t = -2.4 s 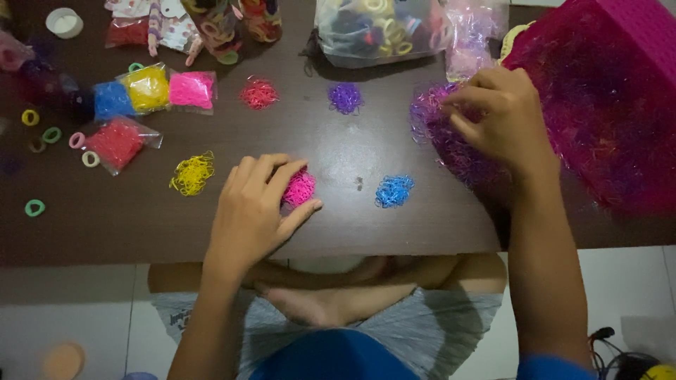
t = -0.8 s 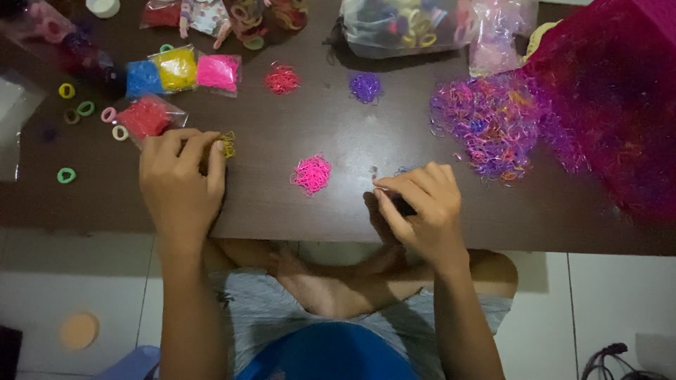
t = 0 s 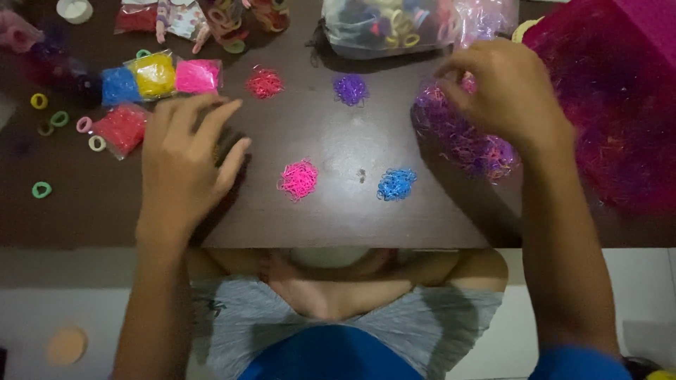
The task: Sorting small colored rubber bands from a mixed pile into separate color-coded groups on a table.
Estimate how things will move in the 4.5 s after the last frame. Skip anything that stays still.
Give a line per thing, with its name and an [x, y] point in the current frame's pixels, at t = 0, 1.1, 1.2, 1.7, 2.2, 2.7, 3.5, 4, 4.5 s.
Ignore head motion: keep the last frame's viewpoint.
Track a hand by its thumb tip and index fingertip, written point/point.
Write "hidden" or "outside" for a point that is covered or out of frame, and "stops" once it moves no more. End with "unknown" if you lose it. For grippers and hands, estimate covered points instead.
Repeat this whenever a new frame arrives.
red rubber band: hidden [420, 85] [405, 91] [373, 99] hidden hidden hidden hidden hidden
left hand: [242, 140]/[234, 101] [380, 114]/[377, 91] [384, 116]/[378, 83] [349, 97]/[348, 93] [257, 66]/[264, 56] [259, 66]/[252, 62] [356, 97]/[355, 82] [348, 89]/[347, 82] [336, 74]/[331, 60]
right hand: [451, 84]/[443, 76] [421, 77]/[420, 77] [410, 83]/[407, 82] [388, 96]/[387, 92] [453, 67]/[446, 62] [434, 70]/[431, 61] [373, 99]/[371, 94] [369, 91]/[375, 83] [408, 59]/[411, 55]

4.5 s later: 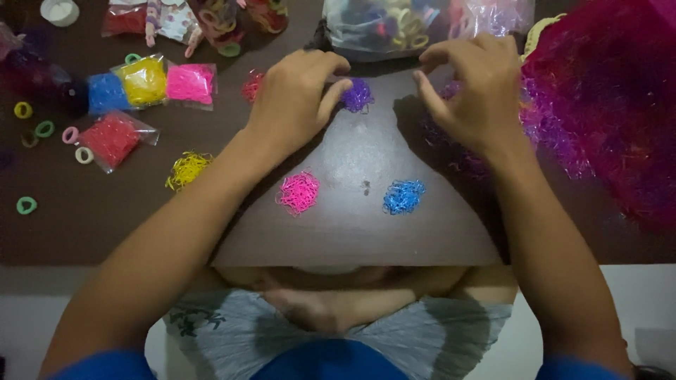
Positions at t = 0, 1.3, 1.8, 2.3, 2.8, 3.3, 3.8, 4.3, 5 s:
left hand: [346, 84]/[341, 69] [357, 105]/[361, 52] [355, 94]/[362, 67] [354, 96]/[362, 67] [355, 98]/[362, 67] [355, 99]/[362, 68] stops
right hand: [421, 68]/[426, 64] [466, 85]/[463, 74] [471, 96]/[464, 87] [496, 90]/[479, 75] [480, 77]/[479, 67] [487, 82]/[486, 71] [473, 91]/[470, 85] [458, 105]/[453, 100] [465, 105]/[460, 93]

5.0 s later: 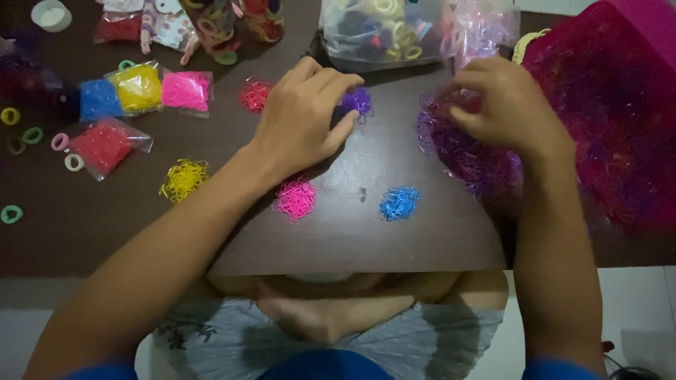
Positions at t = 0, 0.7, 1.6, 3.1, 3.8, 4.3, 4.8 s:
left hand: [350, 109]/[357, 78] [350, 108]/[356, 78] [345, 103]/[350, 73] [341, 85]/[347, 58] [343, 88]/[350, 60] [343, 89]/[350, 61] [367, 122]/[374, 98]
right hand: [456, 110]/[451, 100] [442, 113]/[440, 106] [403, 206]/[389, 183] [424, 111]/[421, 103] [466, 133]/[447, 122] [454, 144]/[445, 135] [433, 127]/[434, 125]

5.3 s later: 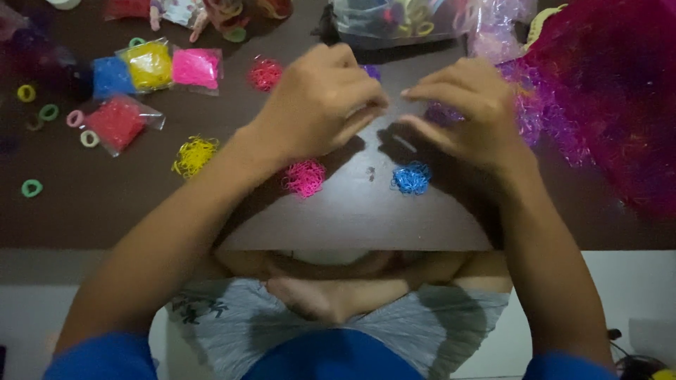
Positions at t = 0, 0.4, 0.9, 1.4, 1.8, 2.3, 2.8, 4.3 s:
pink rubber band: [384, 108] [318, 163] hidden hidden hidden hidden hidden hidden
left hand: [377, 108]/[372, 105] [307, 169]/[316, 156] [327, 187]/[322, 146] [317, 204]/[323, 163] [299, 203]/[317, 166] [304, 202]/[318, 162] [304, 203]/[317, 163] [273, 139]/[272, 136]
right hand: [404, 114]/[410, 101] [432, 82]/[436, 82] [435, 78]/[438, 82] [477, 57]/[471, 50] [464, 92]/[459, 84] [454, 86]/[461, 81] [452, 85]/[457, 78] [377, 104]/[379, 107]

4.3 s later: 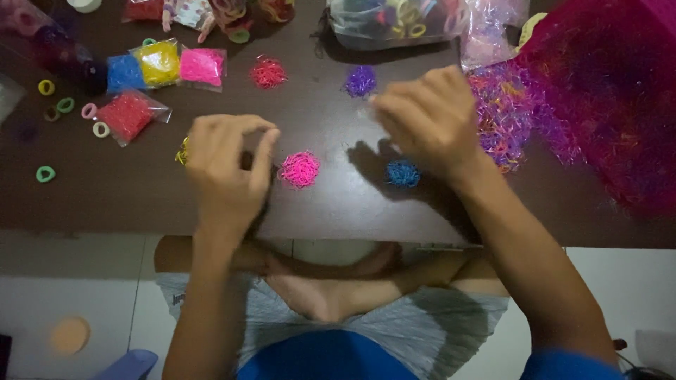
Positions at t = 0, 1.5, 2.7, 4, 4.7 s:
left hand: [277, 133]/[275, 130] [305, 135]/[300, 129] [218, 147]/[211, 125] [372, 83]/[383, 67] [335, 80]/[343, 73]
right hand: [375, 101]/[376, 104] [425, 65]/[432, 68] [459, 50]/[460, 54] [449, 101]/[448, 97] [418, 106]/[413, 98]

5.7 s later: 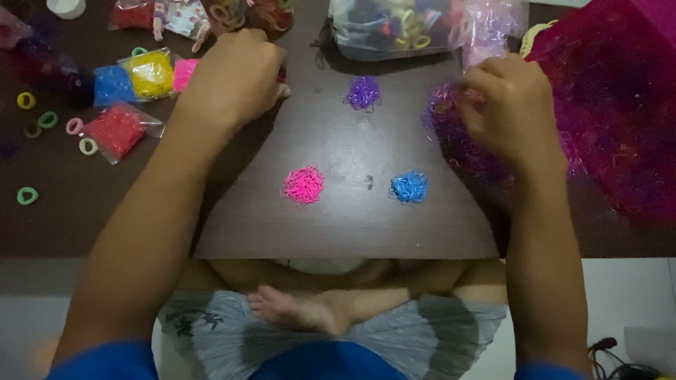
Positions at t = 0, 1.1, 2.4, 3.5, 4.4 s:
left hand: [279, 85]/[270, 65] [375, 105]/[380, 80] [360, 84]/[374, 64] [346, 49]/[357, 25] [349, 54]/[359, 30]
right hand: [465, 93]/[460, 83] [415, 108]/[417, 107] [529, 60]/[509, 50] [498, 74]/[489, 63] [488, 94]/[484, 83]

